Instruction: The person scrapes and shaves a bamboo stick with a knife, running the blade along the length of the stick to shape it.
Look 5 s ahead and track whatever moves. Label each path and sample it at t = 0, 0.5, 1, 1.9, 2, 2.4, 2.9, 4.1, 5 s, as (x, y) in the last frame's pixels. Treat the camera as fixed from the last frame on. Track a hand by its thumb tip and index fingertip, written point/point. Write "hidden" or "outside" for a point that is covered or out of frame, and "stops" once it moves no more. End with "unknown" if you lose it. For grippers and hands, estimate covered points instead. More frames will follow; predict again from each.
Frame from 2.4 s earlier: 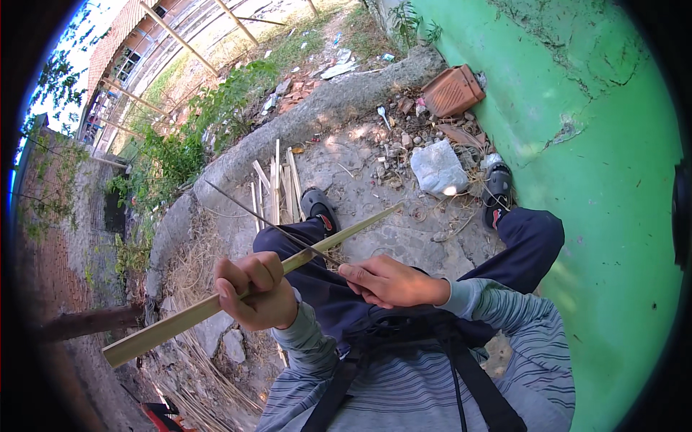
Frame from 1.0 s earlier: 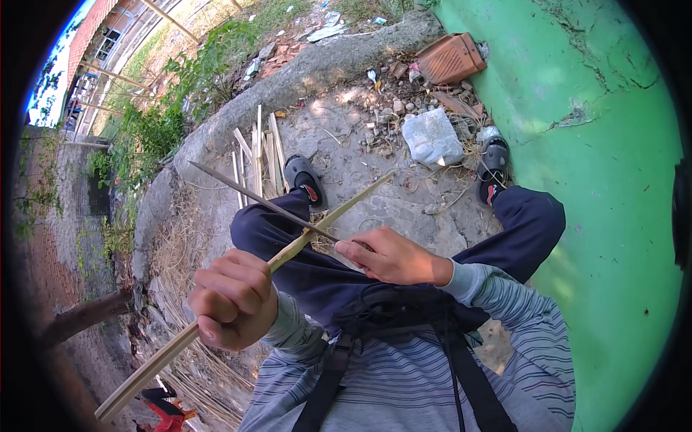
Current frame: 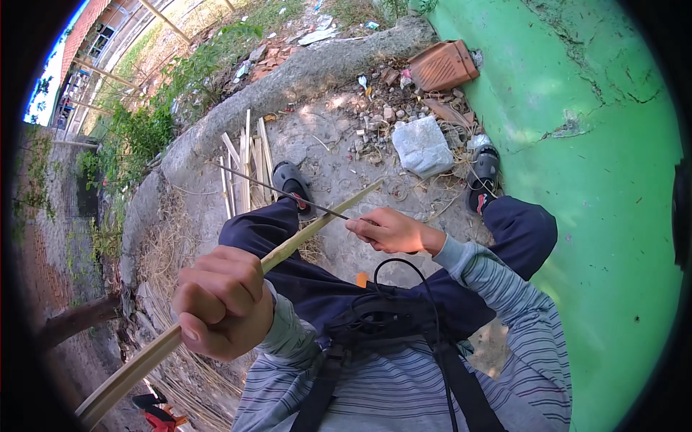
long flat bamboo stick: (281, 253) (276, 247) (265, 254) (254, 262) (257, 261) (266, 273) (262, 281) (265, 281) (261, 267)
long knife with brown handle: (314, 205) (326, 199) (357, 196) (346, 203) (360, 198) (348, 202) (345, 201) (349, 198) (364, 182)
left hand: (174, 314)/(211, 313) (168, 328)/(205, 319) (177, 329)/(211, 322) (179, 342)/(208, 340) (183, 344)/(213, 340) (207, 384)/(216, 353) (209, 388)/(216, 362) (203, 366)/(217, 357) (159, 320)/(185, 321)
right hand: (348, 222)/(373, 242) (360, 233)/(375, 233) (377, 227)/(387, 225) (368, 236)/(376, 234) (378, 229)/(386, 230) (368, 237)/(378, 237) (370, 232)/(377, 230) (371, 226)/(379, 225) (355, 202)/(358, 214)

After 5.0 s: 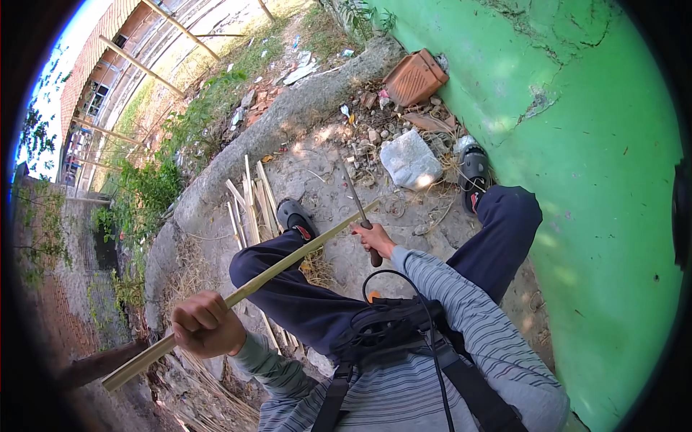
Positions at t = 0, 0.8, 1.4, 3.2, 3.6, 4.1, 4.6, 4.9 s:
long flat bamboo stick: (255, 284) (276, 293) (303, 286) (263, 278) (261, 283) (262, 289) (266, 292) (261, 284)
long knife with brown handle: (358, 205) (360, 183) (349, 190) (322, 226) (338, 221) (351, 216) (375, 219) (367, 214)
left hand: (172, 327)/(196, 331) (210, 347)/(230, 341) (248, 382)/(268, 335) (266, 247)/(295, 256) (268, 247)/(295, 257) (270, 248)/(294, 260) (278, 245)/(298, 263) (281, 239)/(293, 264)
right hand: (352, 225)/(358, 236) (351, 224)/(348, 220) (347, 235)/(348, 236) (344, 260)/(354, 260) (355, 254)/(364, 255) (367, 250)/(374, 254) (386, 246)/(394, 247) (381, 246)/(389, 246)

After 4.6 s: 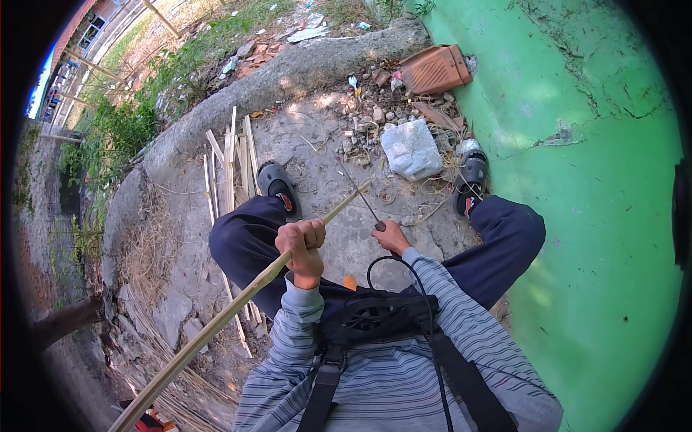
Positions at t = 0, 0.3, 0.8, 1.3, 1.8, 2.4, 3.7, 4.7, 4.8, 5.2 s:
long flat bamboo stick: (259, 282) (256, 272) (253, 269) (242, 260) (244, 247) (244, 260) (241, 263) (253, 305) (256, 315) (316, 302)
long knife with brown handle: (365, 202) (357, 194) (347, 191) (338, 189) (345, 180) (336, 186) (315, 196) (355, 163) (344, 165) (300, 224)
left hand: (282, 226)/(299, 248) (290, 221)/(293, 249) (305, 238)/(307, 228) (314, 218)/(311, 210) (310, 221)/(304, 220) (323, 222)/(306, 229) (318, 219)/(304, 226) (253, 322)/(261, 269) (210, 365)/(229, 315) (213, 428)/(279, 364)
right hand: (372, 231)/(379, 233) (367, 231)/(374, 231) (367, 233)/(373, 231) (359, 233)/(364, 227) (361, 231)/(368, 229) (348, 241)/(353, 238) (339, 252)/(346, 248) (390, 213)/(398, 209) (381, 224)/(388, 216) (359, 283)/(376, 269)

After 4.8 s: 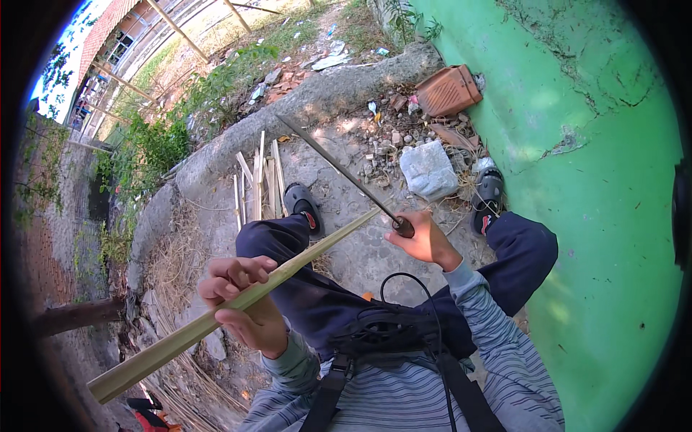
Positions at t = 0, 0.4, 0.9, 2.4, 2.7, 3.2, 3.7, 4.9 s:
long flat bamboo stick: (259, 288) (309, 283) (312, 277) (316, 266) (309, 258) (302, 260) (302, 271) (299, 270)
long knife with brown handle: (355, 181) (310, 228) (296, 245) (331, 205) (327, 215) (315, 220) (322, 228) (340, 219)
left hand: (213, 322)/(238, 288) (201, 377)/(273, 335) (200, 371)/(267, 327) (202, 367)/(276, 318) (193, 350)/(260, 303) (188, 353)/(252, 309) (191, 364)/(258, 320) (188, 359)/(251, 320)
right hand: (388, 235)/(396, 228) (359, 282)/(378, 273) (351, 282)/(355, 292) (364, 224)/(393, 250) (371, 261)/(381, 252) (370, 267)/(375, 259) (377, 266)/(380, 257) (379, 260)/(385, 254)

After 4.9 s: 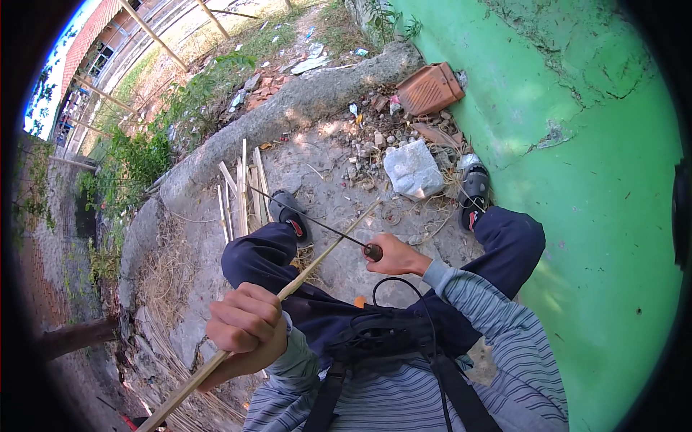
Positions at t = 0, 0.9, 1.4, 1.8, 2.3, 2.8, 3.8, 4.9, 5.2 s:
long flat bamboo stick: (290, 288) (288, 296) (290, 306) (286, 308) (272, 292) (273, 295) (254, 291) (335, 318) (344, 316)
long knife with brown handle: (327, 227) (339, 222) (349, 224) (359, 219) (357, 219) (365, 216) (363, 222) (389, 208) (392, 212)
left hand: (189, 388)/(247, 343) (195, 400)/(252, 351) (205, 402)/(257, 358) (205, 405)/(256, 360) (182, 385)/(232, 346) (185, 387)/(236, 348) (169, 370)/(211, 336) outside/(312, 402) (280, 401)/(323, 372)
right hand: (369, 266)/(374, 258) (372, 264)/(379, 257) (378, 261)/(387, 255) (382, 253)/(389, 249) (380, 256)/(386, 253) (386, 255)/(393, 251) (380, 260)/(385, 256) (372, 229)/(377, 232) (373, 234)/(380, 234)

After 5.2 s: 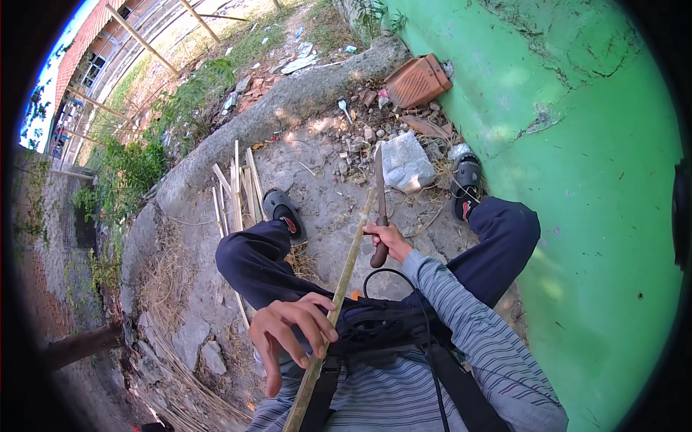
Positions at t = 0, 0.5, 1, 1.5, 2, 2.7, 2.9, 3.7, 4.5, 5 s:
long flat bamboo stick: (334, 309) (325, 325) (298, 315) (276, 311) (286, 318) (284, 308) (285, 308) (276, 299) (277, 266) (301, 253)
long knife with brown handle: (382, 205) (374, 213) (346, 216) (332, 226) (338, 222) (346, 210) (348, 209) (368, 213) (375, 181) (410, 142)
left hand: (267, 393)/(308, 362) (364, 272)/(355, 269) (340, 250)/(330, 264) (317, 248)/(312, 264) (325, 253)/(318, 265) (318, 250)/(315, 265) (317, 248)/(314, 264) (309, 236)/(311, 257) (224, 274)/(247, 295) (254, 284)/(283, 270)
right hand: (364, 227)/(371, 227) (360, 230)/(363, 233) (356, 253)/(371, 253) (355, 256)/(363, 254) (362, 251)/(368, 248) (367, 246)/(375, 244) (369, 245)/(376, 244) (380, 240)/(387, 240) (367, 201)/(365, 212) (381, 169)/(384, 180)

